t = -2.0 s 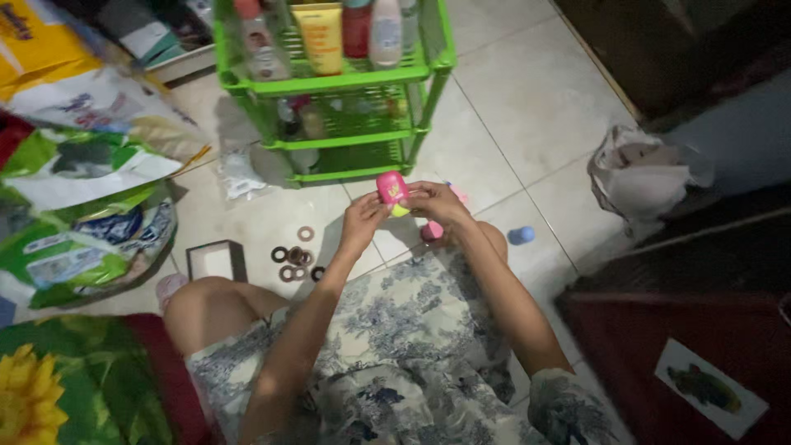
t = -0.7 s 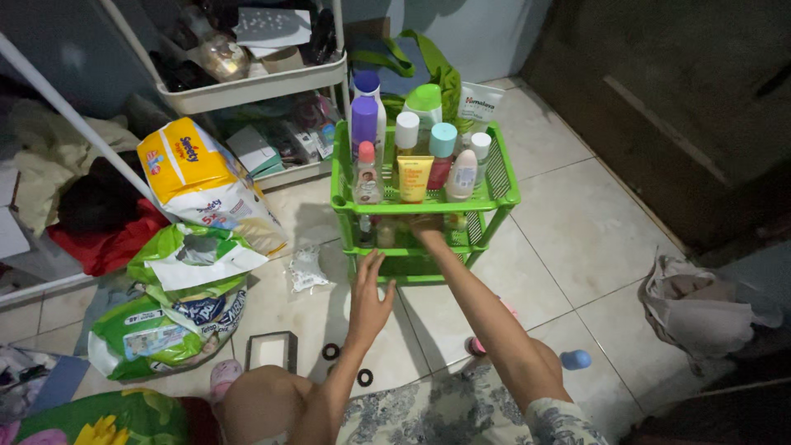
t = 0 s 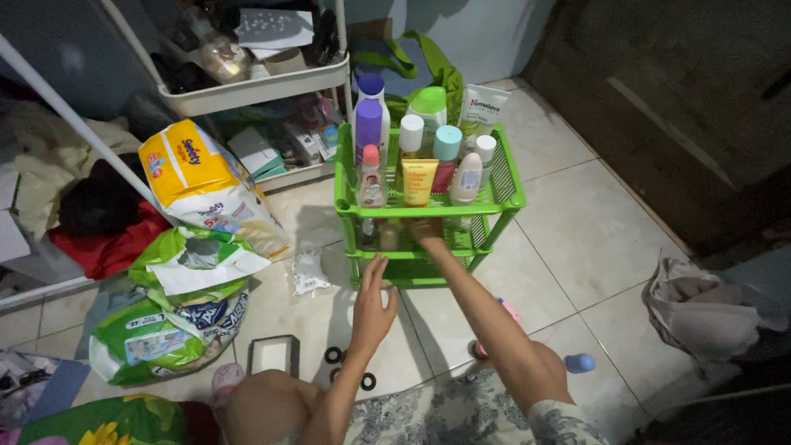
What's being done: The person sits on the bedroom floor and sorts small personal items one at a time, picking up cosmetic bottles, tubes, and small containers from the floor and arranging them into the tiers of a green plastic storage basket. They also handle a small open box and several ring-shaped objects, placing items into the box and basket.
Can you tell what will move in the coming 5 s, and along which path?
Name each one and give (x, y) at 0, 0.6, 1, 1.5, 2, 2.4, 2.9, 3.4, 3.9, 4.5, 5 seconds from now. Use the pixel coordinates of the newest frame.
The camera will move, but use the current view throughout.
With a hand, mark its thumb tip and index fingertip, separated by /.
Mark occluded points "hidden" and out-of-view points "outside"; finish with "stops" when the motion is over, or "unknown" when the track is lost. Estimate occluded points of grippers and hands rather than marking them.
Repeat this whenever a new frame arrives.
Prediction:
small pink pouch with blue cap: (509, 309) (509, 309) (509, 309) (509, 309) (509, 309) (510, 306) (475, 284) hidden hidden (446, 218) (446, 218)
left hand: (394, 290)/(386, 258) (393, 292)/(385, 257) (393, 293)/(385, 258) (356, 305)/(347, 281) (357, 301)/(345, 278) (360, 305)/(352, 282) (388, 295)/(389, 270) (395, 288)/(390, 249) (397, 290)/(392, 249) (403, 293)/(399, 261) (492, 320)/(500, 307)
right hand: (395, 204)/(412, 198) (440, 204)/(445, 198) (438, 214)/(443, 199) (539, 300)/(546, 287) (512, 304)/(514, 297) (504, 296)/(508, 296) (471, 285)/(473, 277) (431, 231)/(443, 224) (433, 214)/(431, 208) (484, 276)/(487, 265) (508, 319)/(514, 312)

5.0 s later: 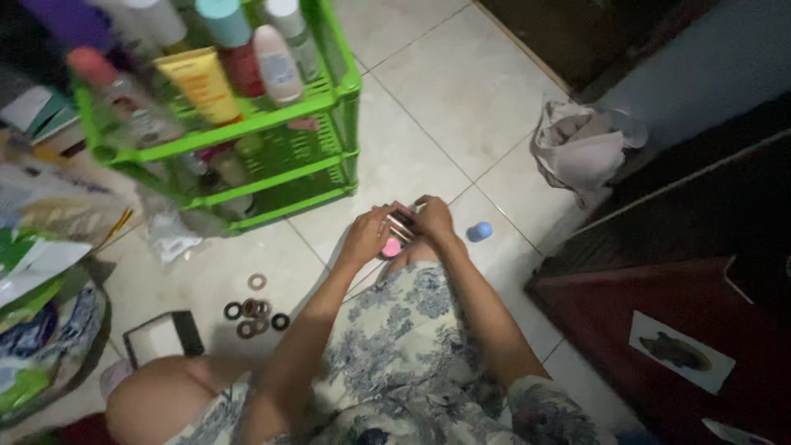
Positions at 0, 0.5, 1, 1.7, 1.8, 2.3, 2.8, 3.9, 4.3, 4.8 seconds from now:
mauve lip tint tubes: (403, 211) (404, 208) (390, 215) (296, 152) (297, 150) (297, 155) (295, 144) (294, 126) stops
black makeup tube with pink end: (402, 221) (402, 221) (402, 221) (402, 221) (402, 221) (402, 221) hidden (395, 210) (400, 195) (284, 150)
left hand: (390, 221)/(396, 204) (398, 202)/(406, 192) (378, 220)/(380, 208) (290, 157)/(279, 155) (291, 154)/(282, 153) (286, 154)/(284, 156) (304, 171)/(301, 160) (233, 228)/(194, 205) (234, 227)/(204, 202) (241, 228)/(214, 200)
right hand: (409, 211)/(414, 202) (404, 206)/(410, 207) (400, 214)/(402, 208) (309, 149)/(285, 121) (312, 145)/(286, 120) (284, 160)/(272, 118) (308, 157)/(293, 142) (386, 215)/(403, 212) (400, 200)/(403, 188) (310, 155)/(287, 139)

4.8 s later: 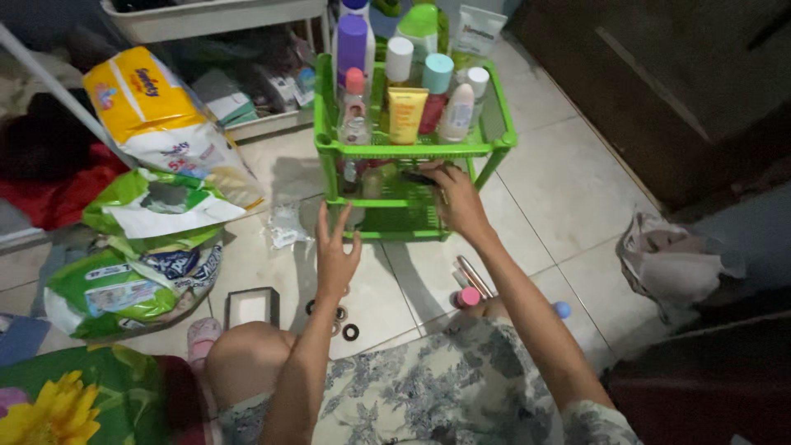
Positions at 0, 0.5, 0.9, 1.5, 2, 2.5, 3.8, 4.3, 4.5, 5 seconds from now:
silver mascara tube: (475, 276) (475, 276) (475, 276) (475, 276) (471, 272) (472, 268) (423, 189) stops
right hand: (434, 191)/(423, 173) (430, 183)/(418, 171) (426, 183)/(425, 166) (492, 254)/(492, 247) (465, 275)/(472, 273) (464, 272)/(477, 273) (427, 186)/(425, 173) (425, 176)/(421, 172) (428, 189)/(428, 170) (476, 256)/(479, 247)

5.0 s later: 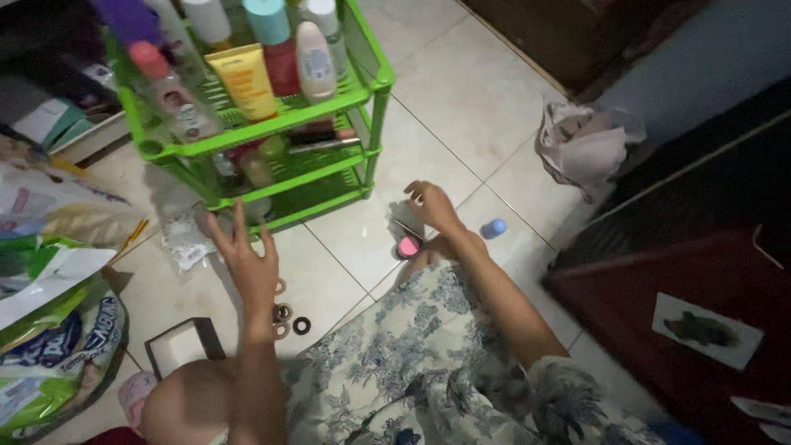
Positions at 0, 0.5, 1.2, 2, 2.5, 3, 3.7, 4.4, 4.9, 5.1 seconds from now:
slim rose-gold makeup pen: (408, 230) (402, 221) (408, 201) (304, 142) (315, 146) (314, 145) (329, 149) stops
small clear tube with white cap: (398, 231) (398, 231) (398, 231) (398, 231) (398, 231) (398, 231) (398, 231) (406, 220) (409, 217) (416, 207)
right hand: (405, 201)/(406, 191) (402, 228)/(400, 219) (403, 203)/(407, 199) (322, 149)/(306, 136) (336, 152)/(326, 143) (327, 152)/(323, 139) (378, 180)/(377, 172) (404, 234)/(406, 222) (407, 226)/(406, 214) (407, 216)/(407, 202)

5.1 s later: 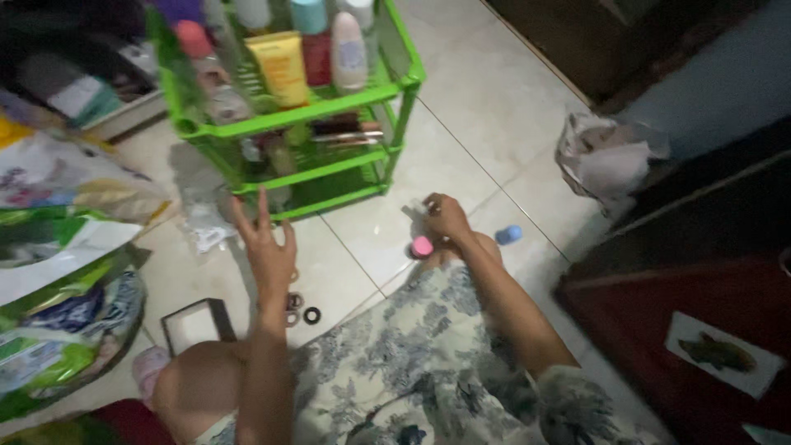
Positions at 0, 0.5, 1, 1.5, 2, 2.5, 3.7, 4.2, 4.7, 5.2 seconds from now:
small clear tube with white cap: (431, 208) (359, 162) (337, 138) (335, 136) (341, 144) (347, 153) stops
small jar with pink lid: (423, 246) (423, 246) (423, 246) (423, 246) (423, 246) (418, 246) (303, 195) stops
left hand: (284, 221)/(262, 187) (289, 222)/(264, 188) (291, 221)/(263, 186) (292, 221)/(265, 186) (292, 223)/(262, 187) (287, 224)/(262, 187) (291, 224)/(264, 187) (292, 225)/(266, 191) (396, 261)/(400, 235) (420, 258)/(415, 235)
right hand: (422, 216)/(423, 202) (375, 171)/(365, 152) (357, 142)/(346, 131) (358, 146)/(348, 145) (385, 175)/(382, 159) (418, 257)/(411, 230) (284, 200)/(302, 190) (309, 193)/(310, 175) (414, 238)/(412, 218) (409, 252)/(410, 233)

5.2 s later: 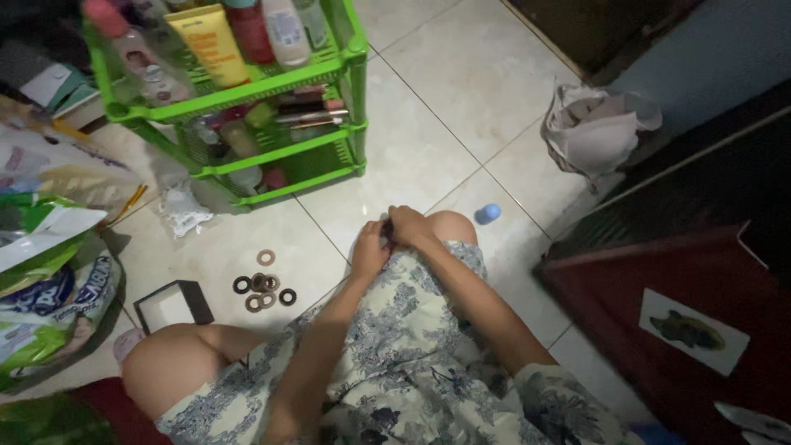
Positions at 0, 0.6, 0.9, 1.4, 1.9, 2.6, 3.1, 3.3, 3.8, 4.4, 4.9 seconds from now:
small dark jar: (387, 229) (306, 187) (279, 174) (275, 179) (274, 175) (274, 175) (274, 175) (274, 175) (274, 175) (274, 175) hidden
small bottle with blue cap: (488, 214) (488, 214) (488, 214) (488, 214) (488, 214) (489, 213) (491, 189) (453, 175) (326, 197) (314, 165) hidden
left hand: (396, 239)/(390, 216) (304, 209)/(286, 189) (290, 205)/(262, 182) (294, 206)/(267, 182) (374, 207)/(370, 187) (485, 210)/(488, 196) (479, 202)/(491, 173) (441, 201)/(447, 165) (326, 216)/(312, 191) (287, 218)/(271, 194) (289, 212)/(273, 194)
right hand: (388, 232)/(389, 214) (301, 197)/(300, 169) (268, 183)/(268, 150) (273, 189)/(271, 155) (422, 204)/(426, 187) (489, 221)/(508, 200) (480, 185)/(491, 169) (441, 180)/(452, 159) (322, 204)/(322, 184) (308, 169)/(312, 146) (275, 150)/(265, 147)

